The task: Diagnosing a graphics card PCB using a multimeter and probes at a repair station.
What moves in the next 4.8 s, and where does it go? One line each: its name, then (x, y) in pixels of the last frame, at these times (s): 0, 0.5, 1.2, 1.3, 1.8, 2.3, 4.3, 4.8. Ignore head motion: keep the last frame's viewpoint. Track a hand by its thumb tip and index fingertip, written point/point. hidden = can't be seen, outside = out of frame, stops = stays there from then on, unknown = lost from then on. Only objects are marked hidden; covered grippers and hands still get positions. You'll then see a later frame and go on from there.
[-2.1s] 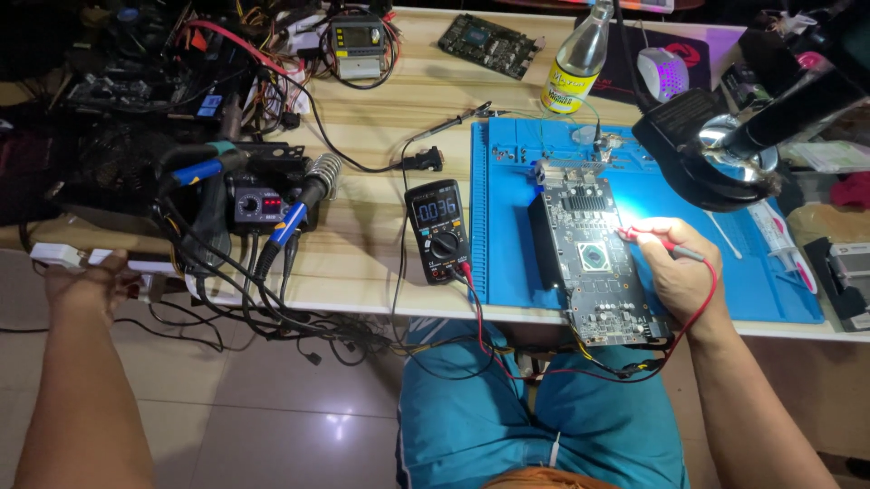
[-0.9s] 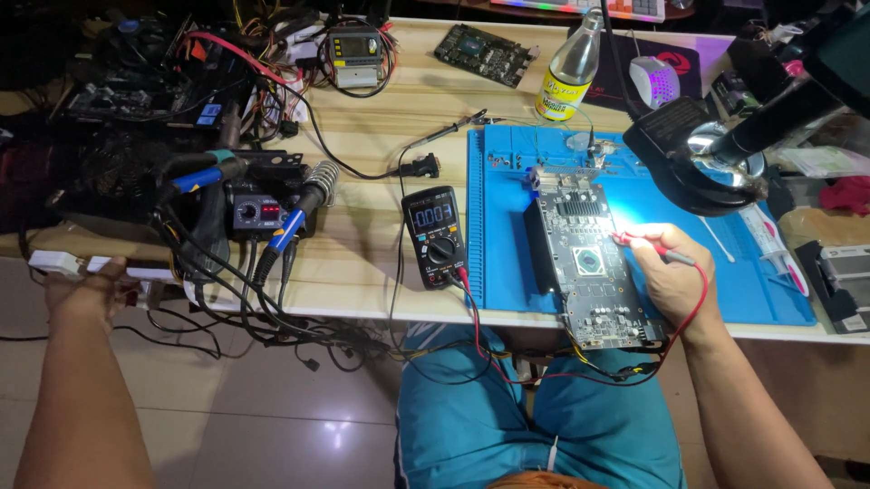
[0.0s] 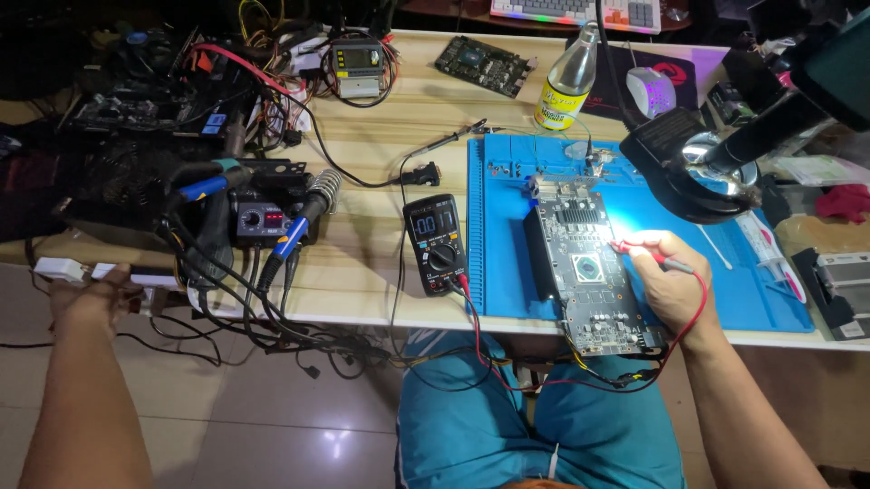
red multimeter probe: (652, 257) (651, 254) (648, 253) (643, 251) (640, 247) stops
left hand: (128, 264)/(93, 260) (127, 263)/(99, 261) (126, 257)/(96, 254) (102, 272)/(70, 279) (298, 431)/(271, 428) (531, 391)/(534, 365) unknown
right hand: (637, 250)/(624, 242) (634, 248)/(623, 241) (629, 246)/(618, 241) (627, 245)/(614, 241) (625, 241)/(612, 240) (622, 235)/(628, 258) (613, 234)/(612, 231) (615, 235)/(614, 232)

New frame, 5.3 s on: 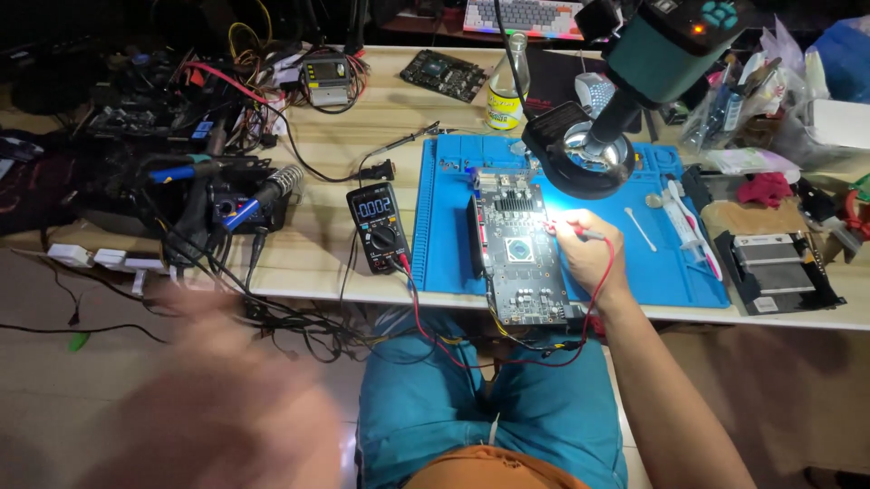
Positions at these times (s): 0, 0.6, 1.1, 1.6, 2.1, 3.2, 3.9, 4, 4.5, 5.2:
left hand: (293, 349)/(322, 394) (512, 284)/(484, 234) (496, 245)/(473, 200) (488, 248)/(475, 205) (489, 246)/(477, 204) (490, 246)/(481, 203) (490, 244)/(476, 203) (494, 242)/(479, 200) (490, 225)/(475, 196) (489, 224)/(477, 195)
right hand: (559, 225)/(557, 234) (556, 223)/(557, 218) stops

